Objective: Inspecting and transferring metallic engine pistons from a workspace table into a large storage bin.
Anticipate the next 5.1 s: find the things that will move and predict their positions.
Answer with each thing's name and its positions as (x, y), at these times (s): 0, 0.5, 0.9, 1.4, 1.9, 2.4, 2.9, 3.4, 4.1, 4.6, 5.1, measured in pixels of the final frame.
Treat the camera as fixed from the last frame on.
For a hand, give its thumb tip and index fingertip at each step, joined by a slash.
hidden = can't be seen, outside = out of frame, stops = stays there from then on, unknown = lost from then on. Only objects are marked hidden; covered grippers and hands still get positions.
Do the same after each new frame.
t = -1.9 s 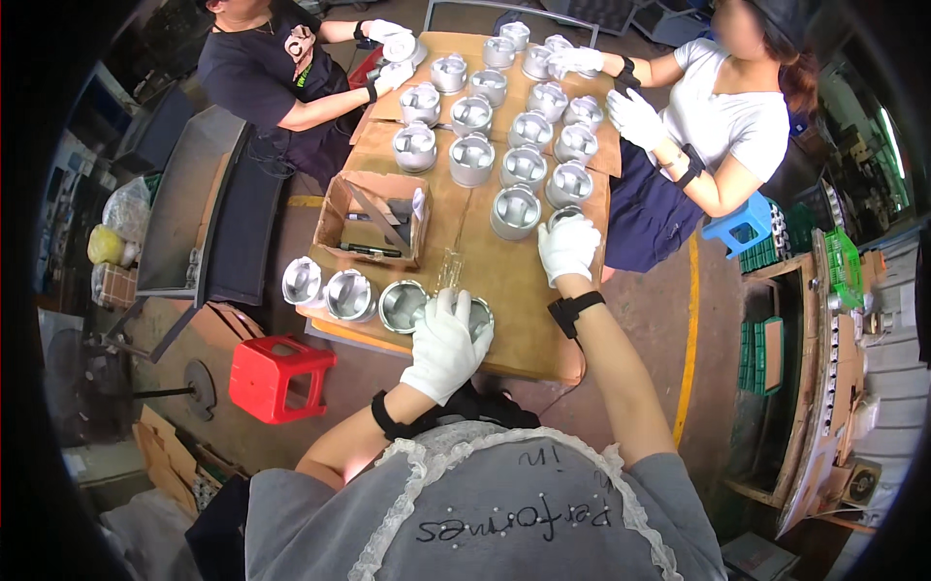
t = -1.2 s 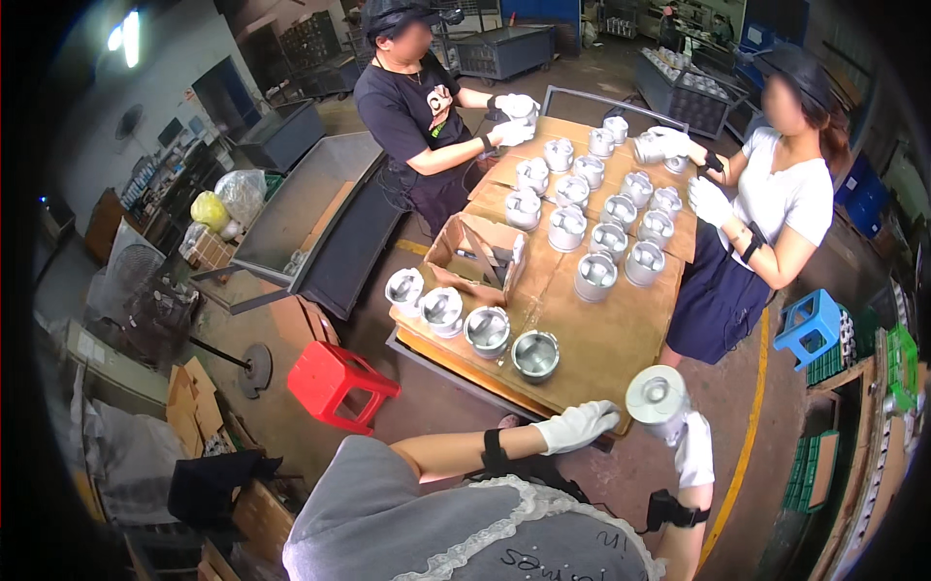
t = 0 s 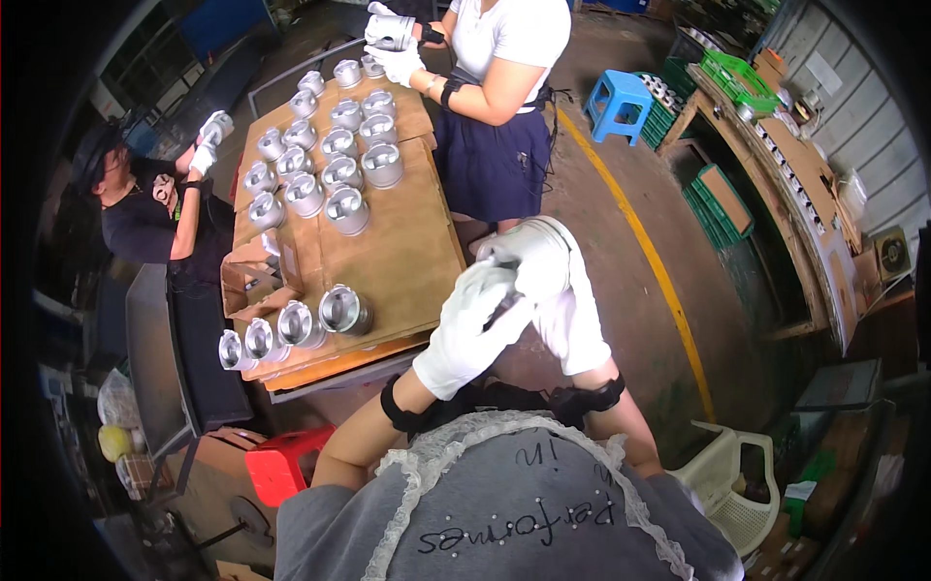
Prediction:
silver engine piston: (529, 259) (513, 297) (495, 258) (512, 269) (524, 260) (495, 283) (543, 303) (442, 325) (414, 300) (411, 297) (397, 297)
silver engine piston: (346, 211) (346, 211) (346, 211) (346, 211) (346, 211) (346, 211) (346, 211) (346, 211) (343, 208) (383, 223) (522, 221)
left hand: (518, 303)/(511, 291) (481, 255)/(510, 257) (446, 222)/(485, 222) (463, 249)/(481, 269) (470, 287)/(475, 252) (464, 262)/(495, 251) (530, 347)/(480, 261) (420, 311)/(419, 302) (383, 281)/(374, 295) (397, 283)/(391, 290) (497, 247)/(506, 238)
right hand: (572, 260)/(538, 230) (507, 344)/(543, 234) (530, 305)/(527, 277) (517, 301)/(476, 291) (540, 290)/(539, 236) (510, 315)/(546, 247) (571, 249)/(523, 239) (458, 280)/(448, 280) (371, 219)/(357, 211) (384, 231)/(393, 221) (552, 207)/(537, 197)

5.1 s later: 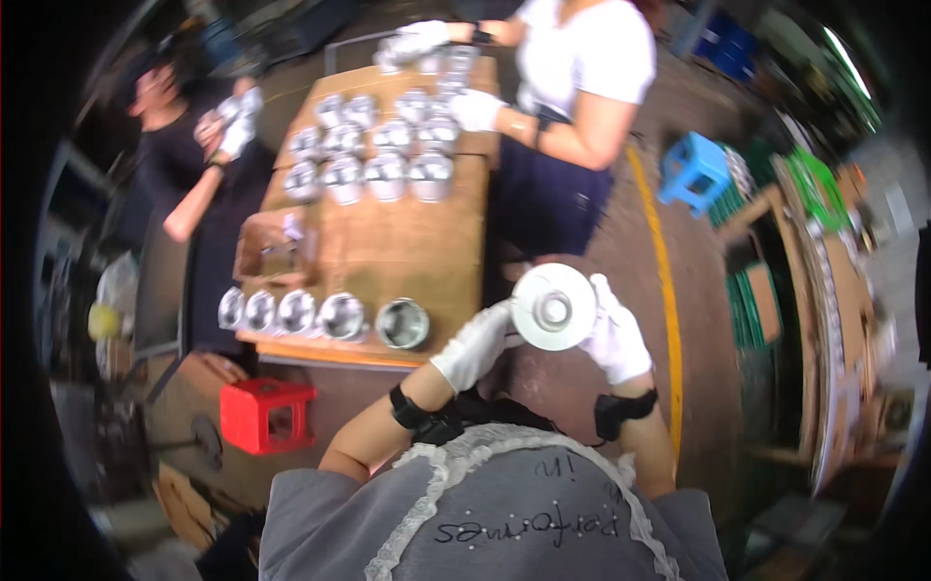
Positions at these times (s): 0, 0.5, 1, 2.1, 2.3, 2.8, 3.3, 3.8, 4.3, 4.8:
silver engine piston: (553, 306) (605, 353) (627, 318) (610, 338) (633, 367) (504, 378) (472, 337) (467, 334) (455, 323) (452, 328)
left hand: (519, 323)/(531, 314) (583, 324)/(603, 329) (596, 284)/(604, 252) (605, 346)/(593, 293) (619, 406)/(609, 327) (502, 361)/(500, 352) (460, 327)/(456, 327) (448, 323)/(439, 322) (433, 312)/(427, 314) (427, 307)/(404, 306)
right hand: (589, 302)/(579, 283) (637, 347)/(624, 332) (648, 339)/(588, 334) (623, 344)/(639, 310) (658, 335)/(630, 313) (552, 346)/(526, 347) (564, 350)/(547, 343) (573, 351)/(558, 344) (571, 358)/(557, 349) (559, 351)/(546, 345)

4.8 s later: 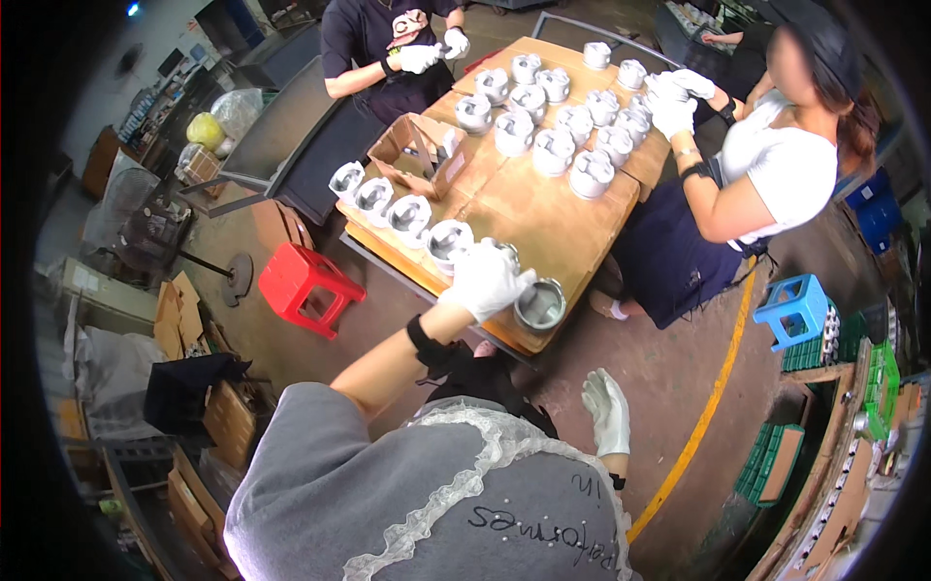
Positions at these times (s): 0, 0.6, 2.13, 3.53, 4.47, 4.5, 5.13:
left hand: (530, 276)/(510, 264) (430, 189)/(429, 186) (511, 312)/(493, 306) unknown
right hand: (611, 384)/(602, 373) (606, 349)/(600, 340) (591, 346)/(593, 339) (438, 414)/(444, 417) (417, 435)/(424, 431) (418, 440)/(424, 436) (444, 523)/(446, 523)

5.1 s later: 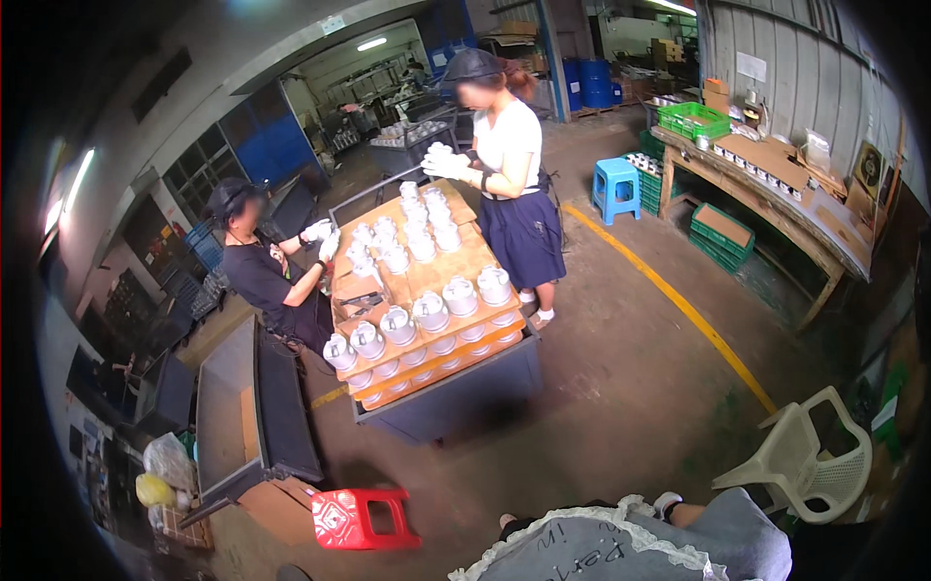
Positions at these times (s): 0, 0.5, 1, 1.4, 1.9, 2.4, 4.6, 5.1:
silver engine piston: (431, 312) (431, 312) (431, 312) (431, 312) (431, 312) (431, 312) (466, 305) (463, 312)
silver engine piston: (399, 327) (399, 327) (399, 327) (399, 327) (399, 327) (399, 327) (423, 325) (430, 328)
silver engine piston: (368, 341) (368, 341) (368, 341) (368, 341) (368, 341) (368, 341) (371, 359) (292, 457)
silver engine piston: (340, 353) (340, 353) (340, 353) (340, 353) (340, 353) (340, 353) (342, 362) (273, 470)
small cardboard box of tools: (361, 301) (361, 301) (361, 301) (361, 301) (361, 301) (370, 303) (455, 261) (455, 261)
right hand: (651, 504)/(653, 505) (548, 474)/(552, 474) (567, 455)/(572, 456) (570, 420)/(572, 420) (547, 424)/(553, 426) (526, 436)/(531, 439) (431, 323)/(445, 320) (435, 323)/(451, 319)

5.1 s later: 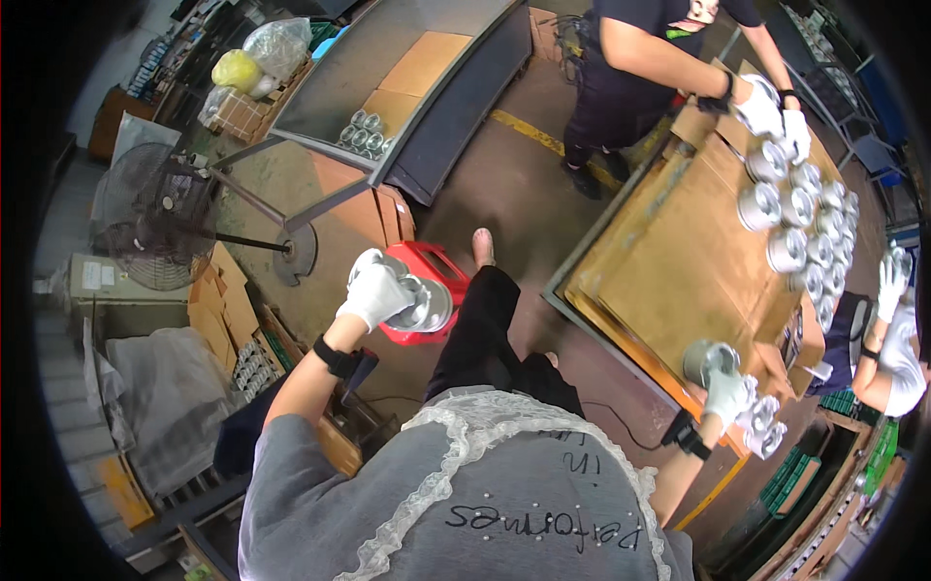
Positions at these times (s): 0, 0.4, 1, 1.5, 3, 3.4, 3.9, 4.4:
silver engine piston: (735, 397) (660, 257) (480, 68) (413, 106) (417, 140) stops
silver engine piston: (710, 365) (620, 245) (443, 89) (418, 114) (434, 146) stops
silver engine piston: (423, 305) (404, 188) (352, 130) (355, 113) (410, 148) (399, 130) stops
silver engine piston: (378, 273) (375, 166) (323, 129) (327, 117) (387, 141) (382, 127) stops
left hand: (415, 280)/(403, 284) (404, 183)/(396, 186) (345, 134)/(341, 149) (347, 125)/(348, 133) (403, 144)/(403, 148) (421, 123)/(422, 128) (376, 130)/(380, 135) (277, 222)/(277, 237)
right hand: (718, 367)/(724, 378) (647, 400)/(657, 411) (458, 78)/(467, 73) (411, 113)/(412, 114) (442, 85)/(437, 81) (444, 86)/(440, 84) (445, 135)/(446, 134) (449, 158)/(450, 159)

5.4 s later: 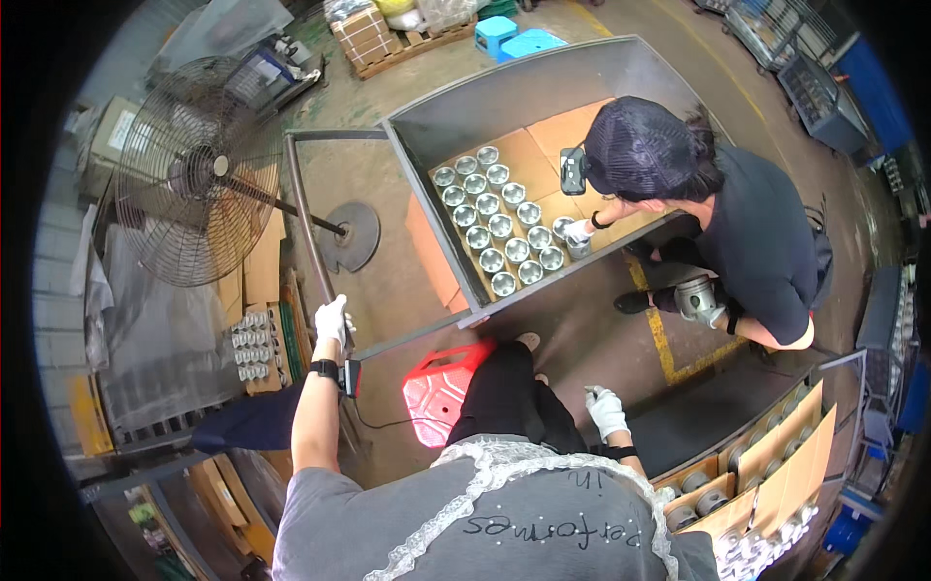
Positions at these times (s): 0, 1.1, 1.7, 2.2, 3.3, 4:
left hand: (344, 296)/(341, 307) (378, 278)/(349, 272) (575, 360)/(575, 347) (593, 432)/(596, 417) (726, 553)/(729, 553) (716, 572)/(709, 572)
right hand: (589, 394)/(588, 389) (600, 407)/(599, 403) (619, 529)/(627, 527) outside (634, 576)/(630, 578) (635, 572)/(639, 576)

